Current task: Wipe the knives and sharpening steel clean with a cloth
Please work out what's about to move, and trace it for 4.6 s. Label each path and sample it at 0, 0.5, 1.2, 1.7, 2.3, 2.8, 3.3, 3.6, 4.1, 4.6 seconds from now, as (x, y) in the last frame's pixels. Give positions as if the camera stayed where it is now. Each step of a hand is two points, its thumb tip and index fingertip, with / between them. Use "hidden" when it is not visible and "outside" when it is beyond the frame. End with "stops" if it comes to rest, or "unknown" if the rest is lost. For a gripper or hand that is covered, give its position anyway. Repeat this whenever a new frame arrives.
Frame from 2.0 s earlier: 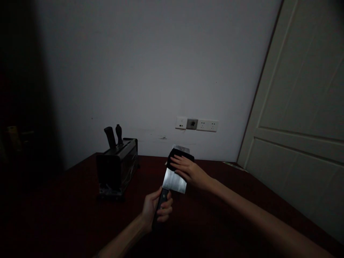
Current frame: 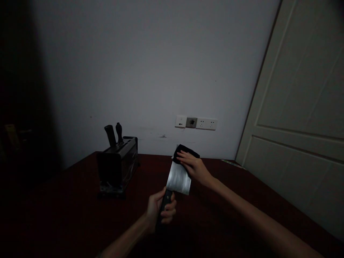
steel cleaver with black handle: (177, 181) (176, 181) (169, 173) (174, 180) (170, 174) (171, 175) (171, 175) (169, 172) stops
folded black cloth: (186, 156) (185, 153) (171, 167) (180, 151) (172, 159) (178, 147) (184, 146) (178, 164) (177, 173) (175, 172)
left hand: (167, 187)/(171, 200) (166, 186)/(170, 200) (161, 182)/(165, 193) (165, 185)/(169, 198) (161, 181)/(165, 194) (161, 180)/(164, 194) (161, 181)/(164, 194) (159, 180)/(164, 192) stops
right hand: (182, 164)/(174, 160) (180, 164)/(172, 159) (170, 176)/(160, 171) (175, 159)/(168, 154) (171, 167)/(161, 161) (176, 156)/(167, 151) (182, 156)/(173, 151) (180, 174)/(167, 169) (180, 182)/(166, 177) (179, 181)/(165, 176)

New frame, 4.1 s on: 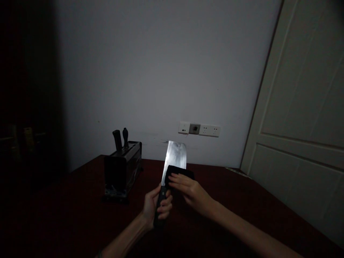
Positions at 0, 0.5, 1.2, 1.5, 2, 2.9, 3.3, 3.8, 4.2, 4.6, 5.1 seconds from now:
steel cleaver with black handle: (171, 176) (171, 176) (171, 179) (176, 180) (178, 181) (173, 175) (175, 179) (176, 180) (175, 179) (174, 178) (178, 180)
folded black cloth: (180, 177) (178, 176) (178, 175) (189, 147) (188, 150) (177, 177) (184, 153) (181, 151) (175, 171) (177, 158) (188, 145)
left hand: (163, 184)/(166, 195) (162, 183)/(166, 195) (164, 185)/(167, 196) (166, 186)/(170, 201) (167, 188)/(171, 204) (164, 184)/(168, 197) (165, 185)/(168, 200) (166, 185)/(170, 200) (165, 185)/(170, 199) (164, 184)/(168, 198) (166, 187)/(170, 201)
right hand: (182, 186)/(169, 181) (182, 186)/(168, 180) (180, 183)/(168, 180) (186, 155)/(178, 150) (188, 162)/(177, 157) (179, 188)/(166, 182) (184, 165)/(172, 160) (182, 163)/(169, 158) (176, 185)/(164, 179) (180, 167)/(166, 162) (190, 153)/(179, 146)

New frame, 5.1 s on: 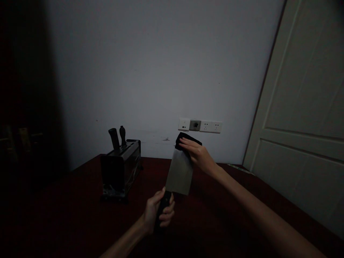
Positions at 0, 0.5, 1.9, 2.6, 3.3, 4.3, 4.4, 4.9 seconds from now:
folded black cloth: (188, 143) (191, 161) (185, 145) (189, 144) (182, 161) (180, 148) (182, 142) (179, 175)
right hand: (190, 151)/(178, 145) (196, 175)/(180, 167) (184, 154)/(173, 150) (188, 156)/(177, 150) (184, 172)/(171, 165) (180, 157)/(169, 153) (182, 149)/(172, 145) (181, 189)/(167, 182)

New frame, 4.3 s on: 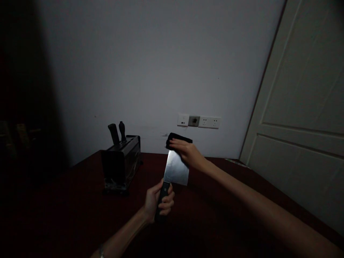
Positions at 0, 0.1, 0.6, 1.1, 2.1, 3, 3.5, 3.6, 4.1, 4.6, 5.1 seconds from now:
steel cleaver with black handle: (175, 173) (176, 173) (173, 172) (174, 172) (168, 162) (163, 156) (170, 162) (171, 163) (170, 164) (171, 164) (181, 160)
folded black cloth: (179, 143) (180, 136) (178, 168) (182, 151) (183, 196) (189, 202) (189, 202) (189, 202) (189, 202) (189, 202) hidden
left hand: (164, 179)/(167, 193) (165, 180)/(168, 194) (164, 179)/(168, 190) (164, 177)/(167, 191) (159, 172)/(167, 180) (162, 171)/(166, 173) (171, 177)/(174, 176) (173, 178)/(176, 177) (172, 179)/(175, 177) (164, 173)/(177, 174) (169, 179)/(179, 182)
right hand: (179, 151)/(168, 147) (181, 144)/(171, 139) (180, 181)/(166, 175) (182, 159)/(171, 155) (183, 205)/(175, 193) (177, 183)/(174, 191) (172, 176)/(163, 181) (173, 177)/(162, 182) (174, 177)/(163, 192) (178, 177)/(172, 194) (192, 171)/(186, 191)

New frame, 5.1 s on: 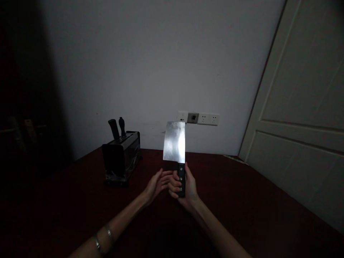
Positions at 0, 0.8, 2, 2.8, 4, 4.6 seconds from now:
steel cleaver with black handle: (176, 152) (176, 154) (170, 160) (170, 159) (167, 160) (170, 157)
folded black cloth: hidden hidden (172, 158) (172, 145) (168, 128) (163, 128)
right hand: (186, 163)/(179, 180) (185, 164)/(179, 180) (178, 168)/(175, 185) (180, 169)/(176, 187) (177, 170)/(173, 190) (181, 168)/(177, 186)

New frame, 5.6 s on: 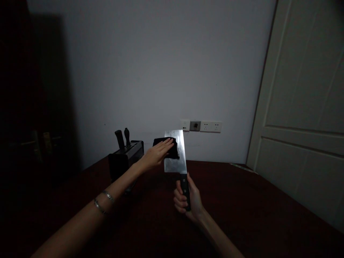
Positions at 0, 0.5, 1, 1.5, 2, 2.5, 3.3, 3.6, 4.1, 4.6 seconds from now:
folded black cloth: (166, 148) (169, 161) (174, 157) (178, 157) (180, 155) (180, 158) (172, 140) (174, 145) (172, 144) (170, 145)
left hand: (168, 154)/(175, 145) (169, 168)/(179, 157) (175, 162)/(183, 151) (177, 164)/(187, 151) (181, 160)/(188, 148) (182, 165)/(188, 152) (178, 145)/(179, 134) (178, 150)/(180, 137) (177, 150)/(177, 137) (176, 151)/(176, 139)

